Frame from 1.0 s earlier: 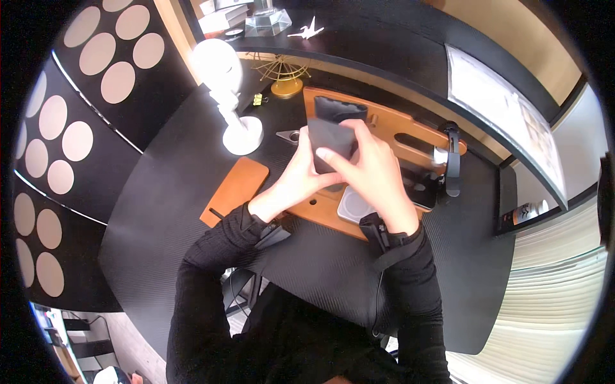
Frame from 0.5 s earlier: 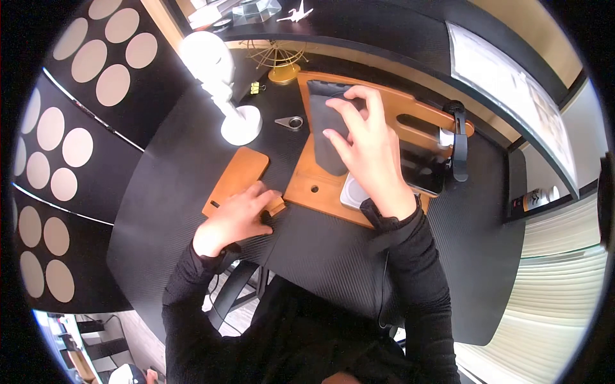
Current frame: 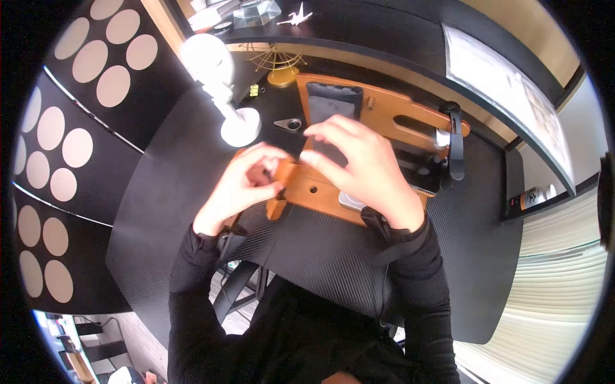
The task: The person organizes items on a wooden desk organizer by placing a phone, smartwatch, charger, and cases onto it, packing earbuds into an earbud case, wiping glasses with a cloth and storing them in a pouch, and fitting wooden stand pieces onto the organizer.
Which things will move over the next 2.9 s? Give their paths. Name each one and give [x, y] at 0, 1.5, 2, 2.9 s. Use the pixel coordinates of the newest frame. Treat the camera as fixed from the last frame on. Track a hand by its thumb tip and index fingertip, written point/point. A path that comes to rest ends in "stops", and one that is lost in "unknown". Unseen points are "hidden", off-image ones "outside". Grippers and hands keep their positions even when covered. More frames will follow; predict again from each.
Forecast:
large slotted wooden stand panel: hidden [247, 145] [314, 153] [319, 146]
small notched wooden stand piece: [282, 187] [336, 187] [347, 215] [314, 181]
left hand: [281, 189]/[288, 164] [251, 160]/[247, 131] [307, 163]/[314, 149] [293, 174]/[310, 155]
right hand: [320, 146]/[324, 134] [348, 185]/[347, 172] [341, 199]/[348, 191] [327, 195]/[332, 188]

